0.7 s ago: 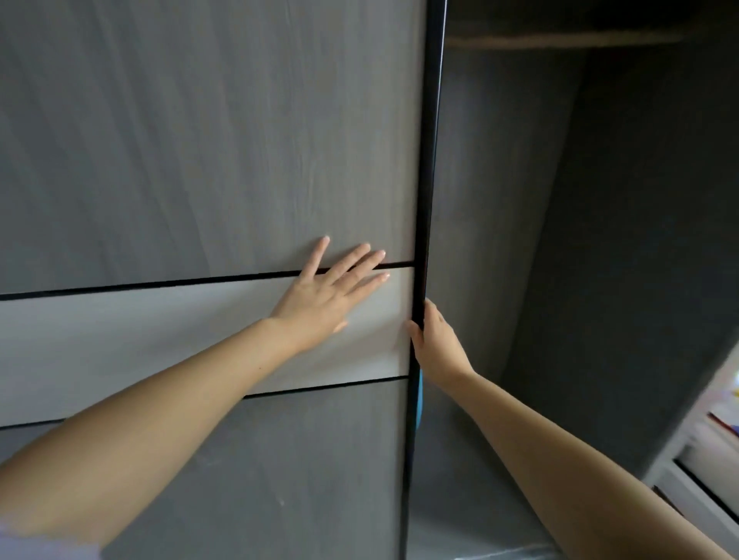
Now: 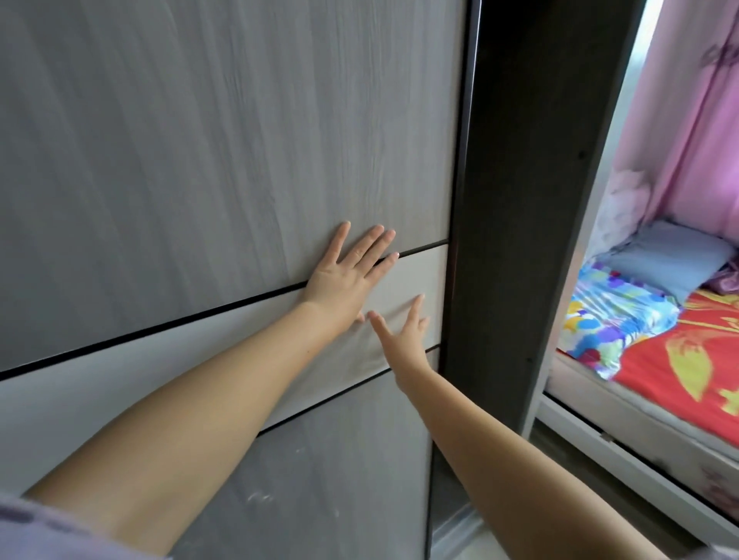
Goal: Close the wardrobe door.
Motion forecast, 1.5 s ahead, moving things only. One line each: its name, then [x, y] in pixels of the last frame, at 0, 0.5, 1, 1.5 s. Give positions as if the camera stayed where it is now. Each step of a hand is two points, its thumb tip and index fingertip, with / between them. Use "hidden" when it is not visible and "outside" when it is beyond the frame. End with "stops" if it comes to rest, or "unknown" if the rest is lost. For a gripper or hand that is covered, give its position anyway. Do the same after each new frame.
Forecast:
grey sliding wardrobe door: [248, 277] [333, 251] [373, 235] [401, 230]
left hand: [365, 310]/[393, 241] [431, 283]/[458, 224] [450, 275]/[484, 211] [481, 261]/[516, 202]
right hand: [367, 309]/[419, 293] [428, 286]/[471, 273] [482, 261]/[511, 259] [510, 251]/[536, 250]

